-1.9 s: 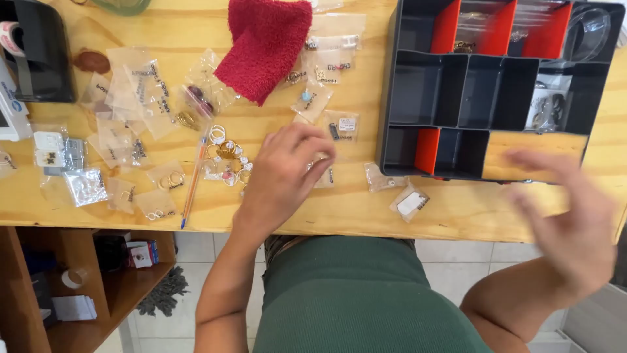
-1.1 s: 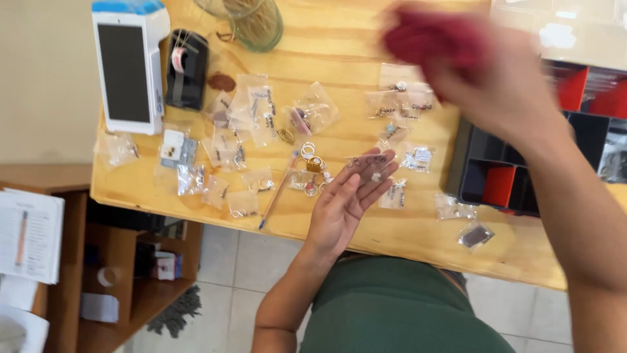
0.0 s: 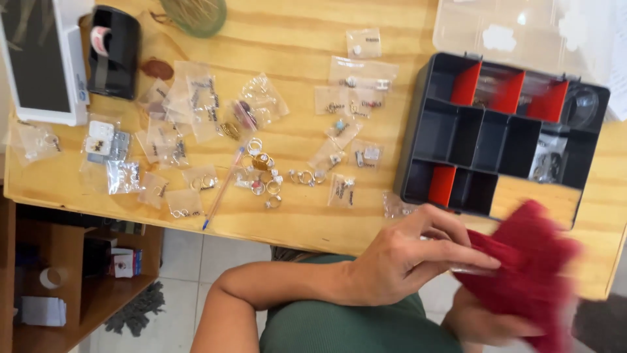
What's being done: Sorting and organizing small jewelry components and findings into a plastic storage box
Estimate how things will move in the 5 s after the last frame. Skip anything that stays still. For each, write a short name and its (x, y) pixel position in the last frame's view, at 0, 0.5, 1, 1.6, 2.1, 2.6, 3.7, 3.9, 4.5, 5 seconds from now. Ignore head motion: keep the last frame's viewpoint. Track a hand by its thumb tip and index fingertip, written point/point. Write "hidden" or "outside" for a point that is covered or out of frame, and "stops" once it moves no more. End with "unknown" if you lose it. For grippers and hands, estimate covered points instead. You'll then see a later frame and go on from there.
red cloth: (524, 270) (497, 283) (508, 263) (524, 232) (524, 232) (524, 232) (536, 335) (526, 313) (515, 292) (516, 287)
small clear bag with silver jewelry: (462, 267) (457, 270) (447, 238) (443, 114) (435, 117) hidden (435, 118) stops
clear jewelry bag with black writing: (342, 191) (342, 191) (342, 191) (342, 191) (342, 191) (342, 191) (342, 191) (342, 191) (350, 199) (358, 195)
left hand: (458, 255)/(485, 260) (452, 262)/(454, 256) (447, 239)/(444, 218) (386, 215)/(376, 195) (368, 203)/(363, 189) (353, 193)/(351, 183) (348, 154)/(366, 141) (340, 157)/(339, 153) (353, 203)/(333, 200) (322, 93)/(326, 75)
right hand: (525, 315)/(553, 258) (482, 281)/(491, 266) (473, 235)/(486, 223) (448, 109)/(469, 111) (437, 110)/(453, 108) (437, 107)/(466, 109) (552, 336)/(543, 314) (585, 345)/(498, 280) (550, 297)/(504, 259) (545, 290)/(499, 254)

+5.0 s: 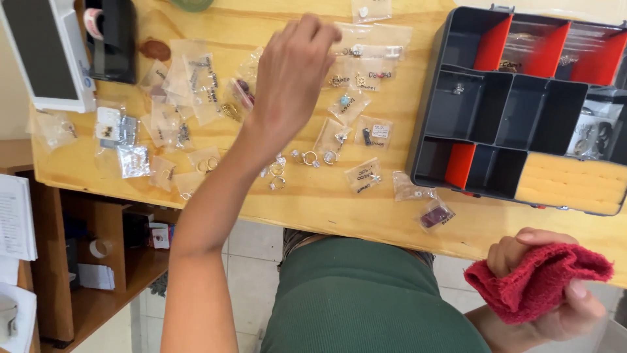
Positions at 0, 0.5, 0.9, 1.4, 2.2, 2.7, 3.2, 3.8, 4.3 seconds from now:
red cloth: (539, 279) (539, 283) (524, 221) (445, 189) (536, 227) stops
small clear bag with white stud: (370, 10) (374, 1) (445, 146) (447, 161) (450, 182) (497, 97) hidden hidden hidden
left hand: (330, 64)/(333, 42) (368, 3)/outside (429, 142)/(448, 132) (397, 205)/(462, 165) (453, 189)/(460, 145) (411, 174)/(412, 150) (372, 164)/(372, 149) (372, 155)/(375, 143) (386, 36)/(383, 29)
right hand: (576, 284)/(524, 241) (571, 288)/(527, 241) (533, 231)/(536, 217) (435, 215)/(440, 172) (541, 219)/(580, 215) (522, 102)/(536, 106) (481, 69)/(499, 79) (480, 79)/(516, 80) (563, 184)/(607, 156)

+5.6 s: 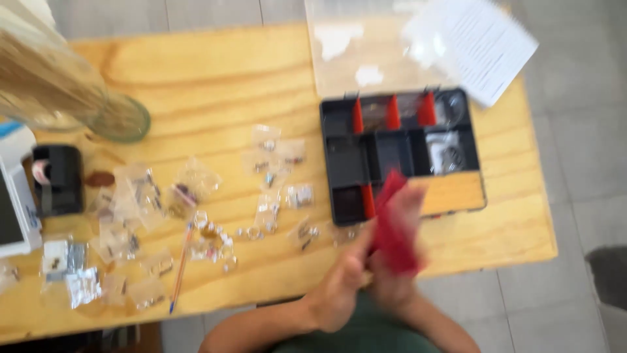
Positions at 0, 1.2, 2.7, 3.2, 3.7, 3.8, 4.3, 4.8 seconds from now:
red cloth: (395, 226) (489, 202) (489, 202) (489, 202) (520, 244) (504, 202) (376, 211) (483, 248)
small clear bag with silver clasp: hidden (396, 225) (344, 150) hidden hidden hidden hidden hidden
small clear bag with round silver charm: (265, 138) (265, 138) (265, 138) (273, 144) (350, 173) (374, 174) hidden hidden
left hand: (350, 262)/(392, 206) (375, 230)/(380, 220) (268, 194)/(270, 181) (269, 150)/(261, 132) (336, 177)/(342, 177) (359, 192)/(369, 177) (358, 245)/(400, 226) (397, 262)/(409, 243)
right hand: (376, 259)/(390, 204) (415, 227)/(422, 207) (354, 157)/(377, 150) unknown

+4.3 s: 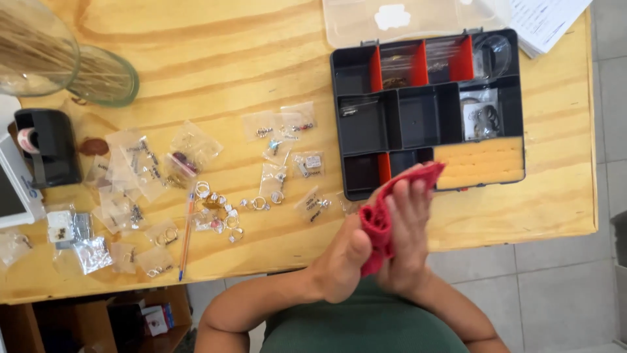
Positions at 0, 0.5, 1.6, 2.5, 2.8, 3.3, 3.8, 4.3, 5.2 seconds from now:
red cloth: (387, 216) (520, 241) (514, 191) (514, 191) (514, 191) (551, 239) (390, 225) (554, 180) (551, 192)
small clear bag with pink jewelry: (300, 123) (300, 123) (300, 123) (300, 123) (299, 120) (330, 154) (351, 140) (373, 124) (374, 109)
left hand: (363, 239)/(416, 206) (410, 250)/(427, 230) (359, 214)/(341, 190) (281, 166)/(279, 157) (291, 118)/(278, 101) (321, 152)/(315, 144) (376, 213)/(429, 175) (369, 131)/(374, 133) (361, 92)/(377, 101)
right hand: (380, 233)/(397, 195) (560, 241)/(540, 205) (393, 171)/(395, 171) (363, 115)/(383, 102) unknown

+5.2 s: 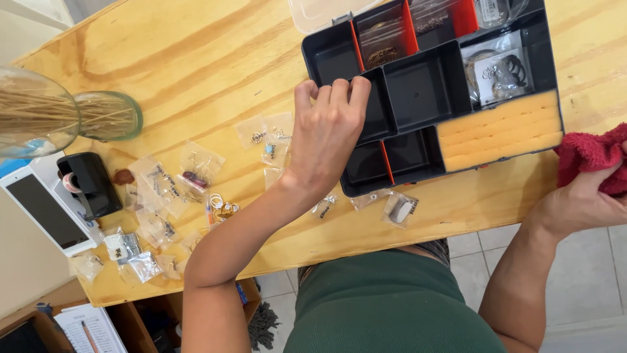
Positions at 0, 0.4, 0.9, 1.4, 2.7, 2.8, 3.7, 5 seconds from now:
red cloth: (593, 159) (585, 157) (582, 160) (587, 159) (585, 159) (586, 159) (558, 159) (478, 197)
left hand: (329, 87)/(350, 92) (310, 74)/(315, 96) (336, 76)/(353, 100) (332, 89)/(344, 113) (352, 83)/(354, 95) (350, 84)/(352, 96) (264, 129)/(267, 115) (387, 222)/(417, 183)
right hand: (612, 149)/(601, 160) (608, 144)/(577, 160) (606, 149)/(616, 143) (606, 148)/(616, 142) (601, 148)/(610, 140) (600, 149)/(610, 140) (575, 154)/(568, 175) (513, 160)/(513, 177)

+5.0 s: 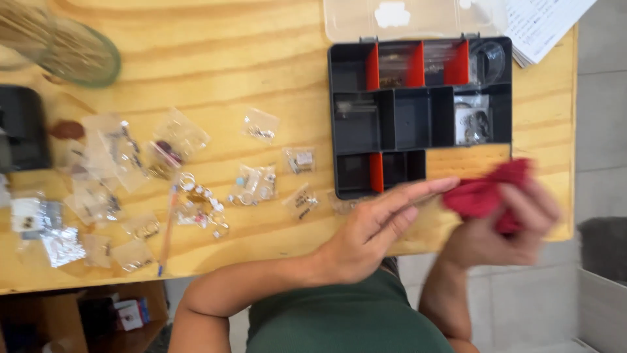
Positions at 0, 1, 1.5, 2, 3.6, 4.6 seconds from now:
red cloth: (490, 194) (506, 201) (507, 201) (514, 196) (533, 220) (530, 195)
small clear labeled jewelry bag: (260, 126) (260, 126) (260, 126) (260, 126) hidden (406, 198)
left hand: (413, 206)/(443, 175) (349, 107)/(367, 119) (364, 80)/(374, 100) (369, 83)/(392, 98) (258, 126)/(253, 123) (390, 191)/(416, 197)
right hand: (497, 178)/(501, 189) (529, 206)/(521, 203) (531, 202)/(517, 205) (540, 192)/(541, 192) (541, 207)/(532, 205) (538, 185)/(570, 176)

